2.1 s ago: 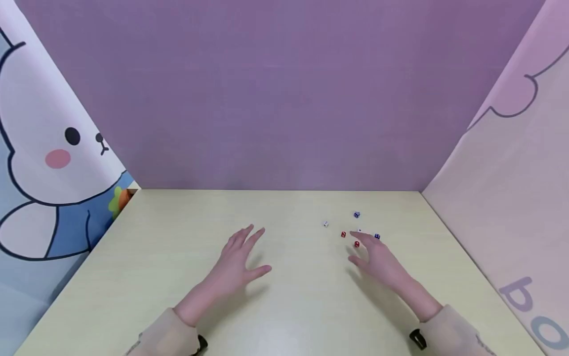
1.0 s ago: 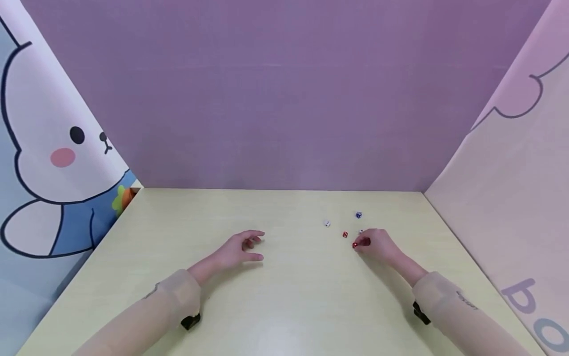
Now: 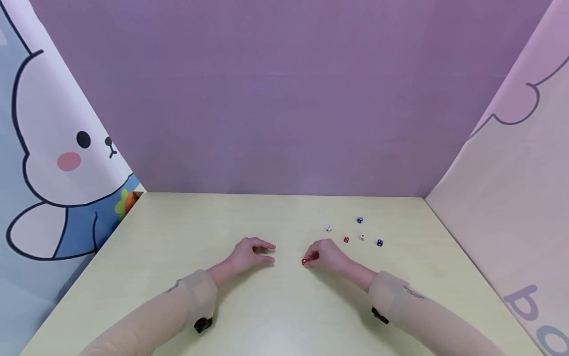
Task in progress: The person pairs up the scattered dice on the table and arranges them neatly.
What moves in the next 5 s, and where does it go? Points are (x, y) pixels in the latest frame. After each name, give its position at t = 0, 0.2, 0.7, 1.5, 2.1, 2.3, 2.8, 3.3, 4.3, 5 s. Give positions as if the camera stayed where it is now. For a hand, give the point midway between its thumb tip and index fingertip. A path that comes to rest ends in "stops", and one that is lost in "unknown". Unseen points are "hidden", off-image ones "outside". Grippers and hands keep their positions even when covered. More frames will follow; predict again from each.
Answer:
red die: (304, 261) (292, 262) (276, 258) (272, 257) stops
red die: (346, 239) (346, 239) (346, 239) (346, 239) (346, 239) (346, 239) (347, 239) (344, 240) (310, 259) (284, 258)
right hand: (302, 265) (290, 265) (276, 261) (274, 260) (336, 252) (347, 244) (348, 241) (343, 243) (308, 261) (281, 261)

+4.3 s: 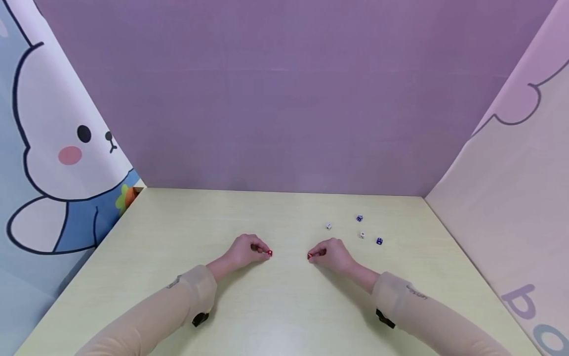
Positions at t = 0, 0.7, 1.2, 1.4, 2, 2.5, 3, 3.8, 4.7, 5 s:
red die: (309, 256) (283, 256) (275, 253) stops
white die: (328, 226) (328, 226) (328, 226) (328, 226) (328, 226) (328, 226) (328, 226) (322, 230) (312, 248) (303, 259)
right hand: (308, 259) (281, 258) (273, 256) (272, 256) (293, 253) (327, 241) (330, 230) (321, 233) (311, 253) (303, 263)

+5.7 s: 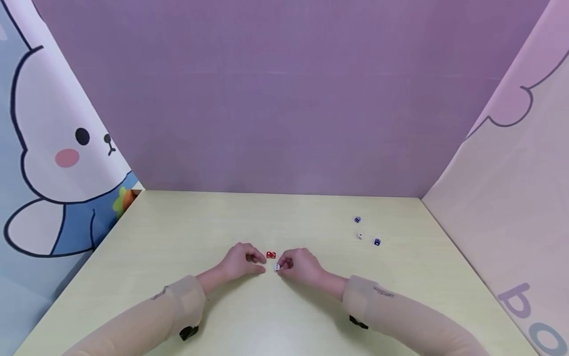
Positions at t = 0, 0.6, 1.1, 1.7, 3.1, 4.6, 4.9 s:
white die: (277, 267) (269, 264) stops
white die: (359, 235) (359, 235) (359, 235) hidden (341, 239) (284, 265) (277, 264)
right hand: (277, 272) (269, 268) (279, 268) (337, 244) (341, 241) (284, 268) (276, 267)

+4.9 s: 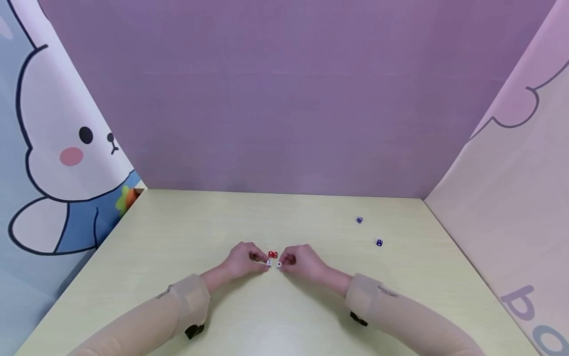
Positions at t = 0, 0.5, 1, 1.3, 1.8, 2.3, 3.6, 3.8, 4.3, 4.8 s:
blue die: (359, 220) (359, 220) (359, 220) (359, 220) (359, 220) (359, 220) (342, 230) (338, 234) (330, 246) (319, 262)
right hand: (279, 267) (275, 265) (294, 258) (325, 246) (355, 227) (362, 220) (341, 229) (338, 234) (329, 248) (317, 264)

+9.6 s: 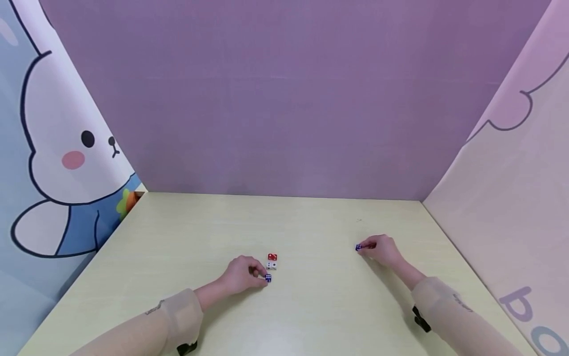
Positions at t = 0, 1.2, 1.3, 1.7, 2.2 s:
blue die: (358, 247) (314, 273) (307, 276) (288, 280) (276, 277)
right hand: (358, 250) (313, 277) (307, 280) (287, 284) (274, 282)

